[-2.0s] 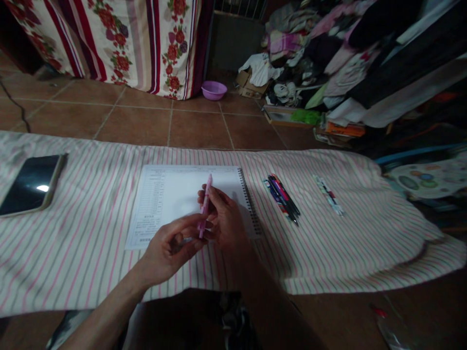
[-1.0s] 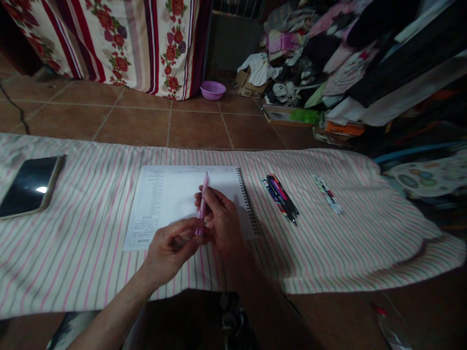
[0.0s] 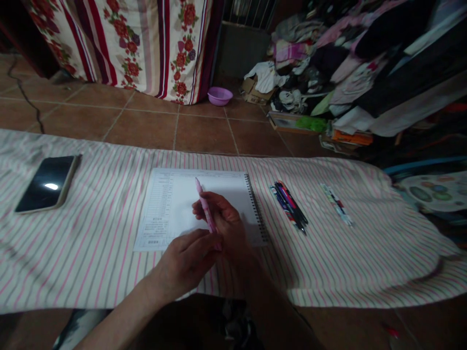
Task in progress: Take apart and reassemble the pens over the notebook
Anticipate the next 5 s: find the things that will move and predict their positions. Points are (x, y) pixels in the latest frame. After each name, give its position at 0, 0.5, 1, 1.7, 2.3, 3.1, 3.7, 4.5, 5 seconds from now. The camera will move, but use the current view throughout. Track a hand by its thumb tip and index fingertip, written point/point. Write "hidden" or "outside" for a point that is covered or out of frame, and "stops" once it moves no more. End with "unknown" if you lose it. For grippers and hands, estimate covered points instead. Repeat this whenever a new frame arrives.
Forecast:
pink pen: (207, 212) (225, 206) (215, 217) (207, 222) (211, 215) stops
left hand: (215, 251)/(225, 241) (209, 267)/(228, 249) (172, 239)/(177, 234) (166, 237)/(176, 233) (167, 237)/(175, 230) (169, 236)/(175, 230) stops
right hand: (206, 205)/(201, 196) (210, 199)/(210, 190) (193, 209)/(191, 212) (184, 218)/(183, 222) (189, 214)/(190, 219) (189, 220)/(189, 223) (190, 216)/(190, 220) stops

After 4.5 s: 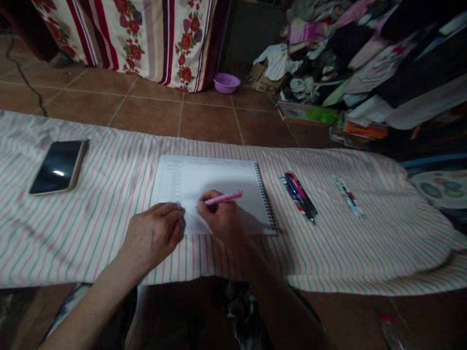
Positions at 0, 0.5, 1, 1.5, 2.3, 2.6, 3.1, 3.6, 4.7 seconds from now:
pink pen: (220, 199) (219, 200) (223, 197) (277, 195) (390, 191) (368, 197) (352, 192) (351, 189) (341, 188)
white and mint patterned pens: (349, 196) (349, 196) (349, 196) (349, 196) (349, 196) (349, 196) (349, 196) (345, 191) (335, 187)
left hand: (179, 218)/(185, 217) (180, 218)/(185, 216) (182, 211)/(183, 214) stops
right hand: (200, 204)/(199, 207) (202, 203)/(200, 207) (204, 204)/(204, 208) (253, 189)/(249, 198) (385, 200)/(381, 203) (369, 199)/(370, 199) (360, 199)/(358, 196) (348, 196)/(350, 193) (339, 196)/(343, 189)

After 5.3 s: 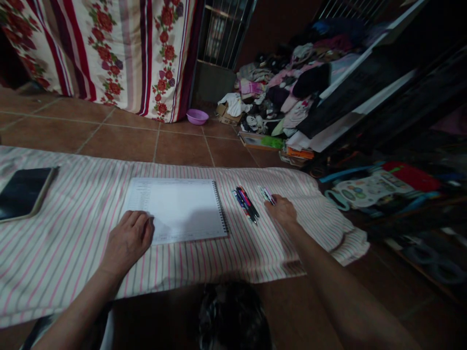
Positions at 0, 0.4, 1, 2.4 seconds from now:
left hand: (151, 222)/(151, 224) (150, 222)/(151, 225) (142, 239)/(145, 234) (44, 227)/(49, 215)
right hand: (267, 202)/(272, 198) (265, 200)/(267, 194) (242, 199)/(232, 199) (160, 229)/(150, 213)

